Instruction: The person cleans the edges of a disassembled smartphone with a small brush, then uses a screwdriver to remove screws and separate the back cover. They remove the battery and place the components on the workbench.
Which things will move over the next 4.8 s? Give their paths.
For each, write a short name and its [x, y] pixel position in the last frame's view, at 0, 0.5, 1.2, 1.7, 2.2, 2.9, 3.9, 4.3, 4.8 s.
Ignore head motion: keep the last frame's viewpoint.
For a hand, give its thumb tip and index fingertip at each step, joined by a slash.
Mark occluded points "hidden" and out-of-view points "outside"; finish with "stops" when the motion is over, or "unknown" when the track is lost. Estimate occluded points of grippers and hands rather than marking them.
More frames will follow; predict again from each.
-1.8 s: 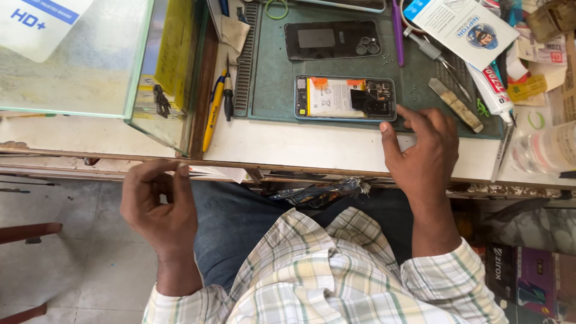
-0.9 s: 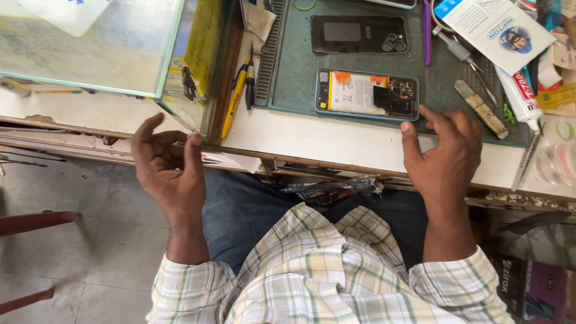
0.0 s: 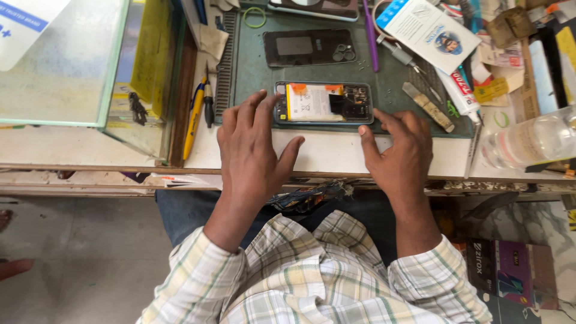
thin striped plastic pry card: hidden hidden hidden hidden hidden hidden [96, 198] [235, 199] [273, 205]
left hand: [298, 142]/[277, 97] [297, 140]/[284, 99] [305, 137]/[286, 99] [311, 142]/[289, 96] [319, 143]/[297, 97] [225, 204]/[214, 173] [121, 204]/[117, 203] [221, 201]/[219, 200] [264, 201]/[263, 192]
right hand: [362, 129]/[375, 112] [362, 135]/[376, 108] [363, 132]/[381, 111] [366, 133]/[386, 111] [370, 133]/[391, 111] [371, 131]/[389, 109] [379, 127]/[399, 106] [379, 197]/[381, 191] [397, 201]/[400, 191]

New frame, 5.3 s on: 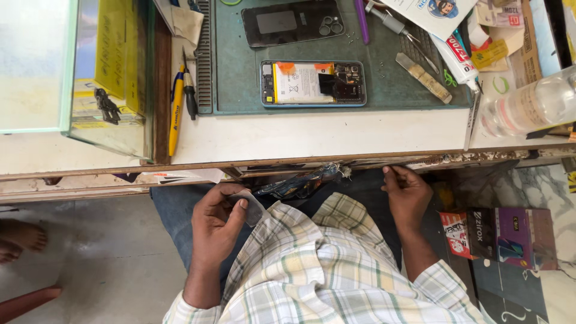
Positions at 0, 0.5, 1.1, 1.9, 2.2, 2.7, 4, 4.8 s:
thin striped plastic pry card: [249, 207] [264, 223] [307, 232] [294, 211] [283, 207] [239, 112] [244, 98] [244, 98]
braided cord: [409, 166] [397, 187] [380, 194] [385, 181] hidden hidden hidden hidden
SIM ejector pin: hidden hidden hidden hidden hidden hidden [375, 150] [390, 132]
left hand: [245, 201]/[245, 192] [264, 205]/[266, 205] [305, 218]/[304, 212] [308, 210]/[302, 205] [284, 209]/[285, 202] [224, 115]/[231, 62] [374, 155]/[371, 140] [340, 124]/[331, 51]
right hand: [387, 170]/[390, 166] [364, 211]/[362, 210] [317, 220]/[313, 211] [341, 195]/[343, 193] [374, 197]/[387, 178] [355, 178]/[358, 163] [381, 160]/[380, 146] [391, 141]/[394, 130]

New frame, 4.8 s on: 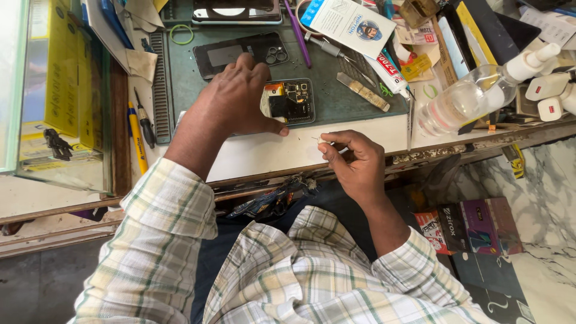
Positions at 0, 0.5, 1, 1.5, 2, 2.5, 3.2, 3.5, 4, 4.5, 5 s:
opened blue smartphone: [268, 103] [267, 100] [269, 176] [260, 173] [261, 174] [266, 170] [268, 174] [265, 176] [263, 179] [266, 150] [261, 133]
SIM ejector pin: [320, 140] [320, 143] [321, 144] [302, 147] [302, 148] [301, 145] [358, 102] [365, 84] [377, 56] [382, 96] hidden
left hand: [280, 138]/[262, 77] [279, 139]/[259, 80] [292, 180]/[266, 164] [285, 174]/[247, 162] [288, 177]/[248, 161] [290, 174]/[247, 160] [293, 182]/[249, 167] [290, 188]/[246, 171] [283, 195]/[241, 174] [276, 169]/[257, 143] [271, 147]/[241, 132]
right hand: [322, 147]/[323, 138] [322, 151]/[324, 141] [319, 151]/[322, 139] [300, 155]/[305, 143] [297, 155]/[304, 144] [299, 152]/[301, 140] [360, 107]/[363, 101] [368, 85]/[370, 76] [376, 69]/[379, 61] [383, 102]/[387, 91] [320, 114]/[318, 112]

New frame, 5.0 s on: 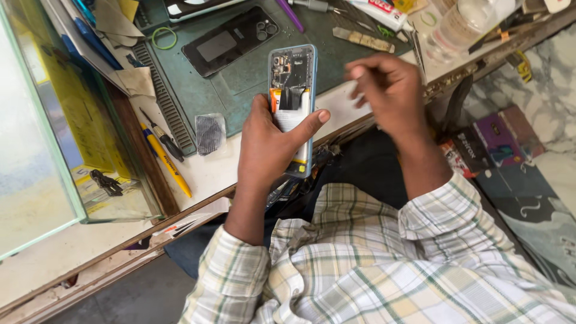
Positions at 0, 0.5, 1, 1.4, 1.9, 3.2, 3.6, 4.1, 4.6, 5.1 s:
opened blue smartphone: [291, 111] [282, 118] [267, 122] [266, 119] [280, 112] [293, 96] [289, 96] [295, 112] [283, 183] [293, 177]
thin striped plastic pry card: [211, 134] [211, 134] [211, 134] [211, 134] [211, 134] [211, 134] [211, 134] [211, 134] [205, 135] [295, 93]
small black SIM tray: hidden hidden hidden hidden [313, 67] [350, 53] [356, 59] [350, 64] stops
left hand: [324, 116]/[282, 113] [316, 134]/[262, 121] [299, 136]/[247, 124] [299, 133]/[248, 122] [312, 125]/[259, 114] [323, 107]/[277, 106] [312, 97]/[281, 92] [320, 116]/[287, 104] [297, 187]/[272, 162] [290, 169]/[289, 155]
right hand: [356, 70]/[352, 68] [315, 77]/[311, 74] [299, 75]/[296, 74] [297, 73]/[298, 74] [313, 65]/[310, 64] [355, 40]/[356, 41] [361, 49]/[362, 50] [358, 51]/[360, 45] [230, 156]/[219, 127] [332, 80]/[326, 75]

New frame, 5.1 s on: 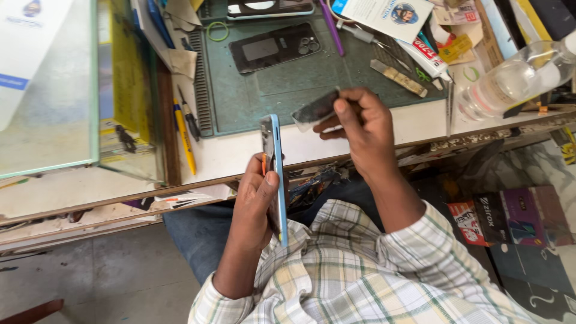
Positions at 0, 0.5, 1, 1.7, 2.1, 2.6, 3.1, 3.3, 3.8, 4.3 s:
opened blue smartphone: [276, 180] [300, 204] [305, 175] [307, 161] [276, 161] [266, 128] [270, 131] [268, 130] [261, 123] [260, 125]
thin striped plastic pry card: [316, 109] [353, 180] [355, 164] [362, 152] [349, 163] [363, 123] [348, 131] [343, 135] [343, 133] [339, 137]
left hand: [274, 171]/[282, 160] [299, 176]/[326, 198] [216, 174]/[294, 164] [282, 176]/[283, 168] [250, 163]/[242, 155] [242, 120]/[236, 114] [251, 128]/[243, 116] [246, 128]/[239, 116] [236, 123]/[225, 109] [239, 127]/[229, 113]
right hand: [338, 104]/[334, 99] [344, 179]/[347, 172] [346, 167]/[345, 158] [346, 160]/[347, 149] [347, 165]/[347, 157] [370, 125]/[354, 127] [338, 136]/[337, 127] [335, 140]/[335, 130] [329, 128]/[326, 118] [326, 130]/[319, 118]

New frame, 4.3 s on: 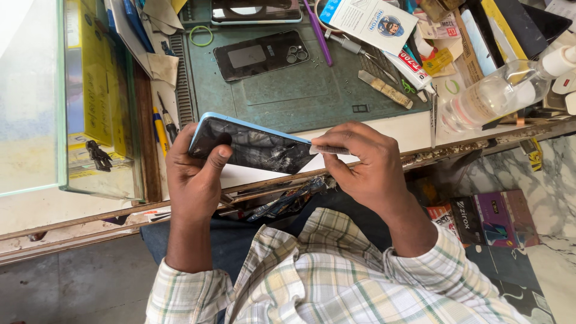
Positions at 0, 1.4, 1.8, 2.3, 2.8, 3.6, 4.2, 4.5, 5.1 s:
opened blue smartphone: [253, 145] [245, 166] [270, 160] [276, 161] [297, 154] [297, 146] [304, 152] [309, 151] [325, 151]
thin striped plastic pry card: [329, 149] [255, 187] [337, 139] [336, 146] [365, 149] [362, 143] [365, 165] [368, 162] [394, 133]
left hand: [230, 147]/[219, 131] [246, 177]/[250, 155] [269, 167]/[261, 144] [286, 170]/[277, 149] [307, 163]/[297, 139] [305, 152]/[297, 132] [316, 162]/[304, 141] [318, 161]/[307, 143] [330, 162]/[317, 144]
right hand: [324, 151]/[317, 139] [288, 171]/[256, 156] [314, 149]/[313, 134] [312, 152]/[316, 137] [340, 144]/[345, 135] [340, 139]/[345, 132] [342, 149]/[357, 136] [346, 147]/[358, 136] [365, 137]/[381, 124]

